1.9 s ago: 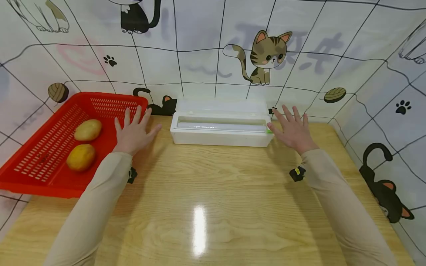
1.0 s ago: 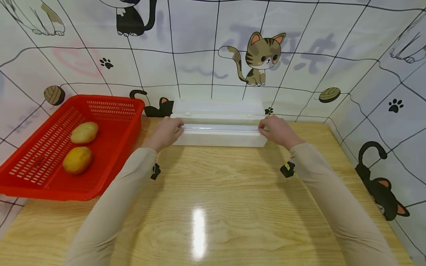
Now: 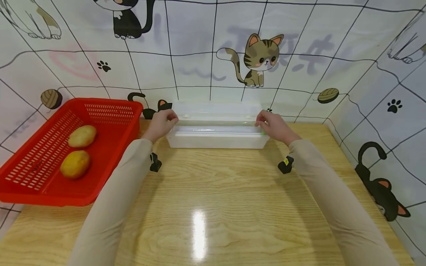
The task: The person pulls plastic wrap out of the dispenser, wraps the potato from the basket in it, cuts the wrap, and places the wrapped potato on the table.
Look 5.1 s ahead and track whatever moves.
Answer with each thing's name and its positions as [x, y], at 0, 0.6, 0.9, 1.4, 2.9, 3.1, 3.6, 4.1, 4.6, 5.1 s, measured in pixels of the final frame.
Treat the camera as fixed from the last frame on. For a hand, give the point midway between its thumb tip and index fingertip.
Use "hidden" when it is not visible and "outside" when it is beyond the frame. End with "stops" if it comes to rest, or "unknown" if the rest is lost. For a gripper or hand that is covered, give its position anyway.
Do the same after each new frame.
clear plastic wrap: [218, 127] [218, 126] [218, 124] [218, 122] [219, 115] [219, 113] [219, 111] [219, 106] [219, 101] [219, 97]
left hand: [180, 120] [179, 115] [178, 112] [177, 107] [173, 87] [172, 86] [171, 79] [170, 71] [169, 61] [166, 49]
right hand: [261, 122] [260, 118] [261, 116] [263, 111] [269, 93] [270, 91] [272, 86] [274, 77] [276, 68] [280, 58]

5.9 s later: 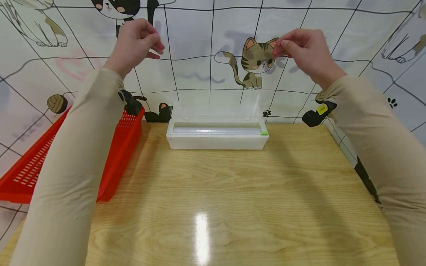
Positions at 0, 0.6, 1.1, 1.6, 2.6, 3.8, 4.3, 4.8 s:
clear plastic wrap: [218, 89] [218, 89] [218, 98] [218, 142] [218, 176] [217, 177] [216, 178] [215, 180]
left hand: [162, 37] [160, 36] [155, 63] [156, 147] [173, 217] [169, 223] [165, 226] [153, 185]
right hand: [281, 42] [286, 43] [297, 71] [300, 146] [268, 218] [263, 222] stops

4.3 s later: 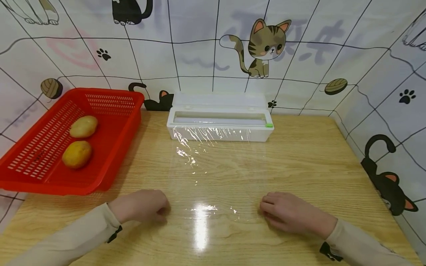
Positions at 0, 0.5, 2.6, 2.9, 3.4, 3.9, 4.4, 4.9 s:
darker yellow potato: [77, 154] [77, 154] hidden [92, 124] [185, 152] [218, 169] [222, 178] [222, 179]
left hand: [164, 218] [152, 175] unknown
right hand: [267, 216] [267, 214] [267, 206] stops

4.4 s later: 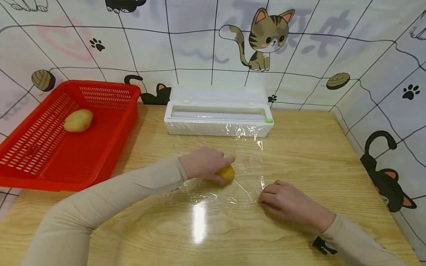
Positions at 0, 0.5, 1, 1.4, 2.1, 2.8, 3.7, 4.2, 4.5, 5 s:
clear plastic wrap: [216, 167] [216, 168] [216, 165] [217, 161] [217, 159] [218, 159] [218, 158] stops
left hand: [229, 174] [229, 177] [212, 176] [185, 200] [174, 190] [176, 175] [177, 170] [171, 172] stops
right hand: [263, 204] [263, 204] [265, 202] [268, 187] [268, 174] [265, 168] [264, 169] [262, 169] [261, 171] [259, 172]

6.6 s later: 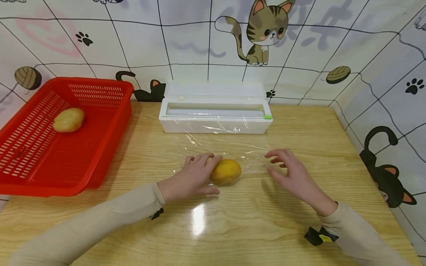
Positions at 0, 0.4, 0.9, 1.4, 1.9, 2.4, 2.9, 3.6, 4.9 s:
clear plastic wrap: [219, 153] [219, 153] [214, 152] [209, 155] [211, 155] [211, 158] [213, 157] [215, 160] [212, 155]
darker yellow potato: [226, 171] [225, 171] [222, 171] [211, 177] [209, 179] [212, 178] [212, 178] [212, 178] [217, 175]
left hand: [222, 175] [207, 174] [184, 193] [172, 193] [168, 194] [166, 193] [166, 197] [162, 197] [212, 180]
right hand: [270, 163] [263, 162] [229, 172] [214, 174] [210, 181] [256, 161] [261, 187] [267, 177] [221, 168]

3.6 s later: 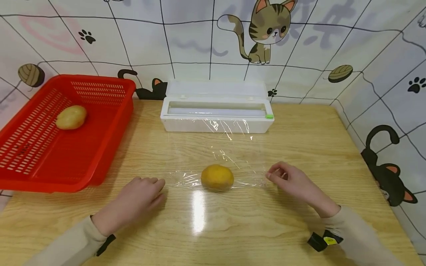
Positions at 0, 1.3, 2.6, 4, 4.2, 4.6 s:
clear plastic wrap: [216, 157] [214, 152] [217, 136] stops
darker yellow potato: [217, 177] [218, 173] [217, 153] [216, 142] stops
left hand: [164, 194] [214, 178] [216, 156] [213, 142] [211, 142] [215, 140]
right hand: [268, 175] [222, 165] [222, 154] [220, 145] [220, 143] [230, 136]

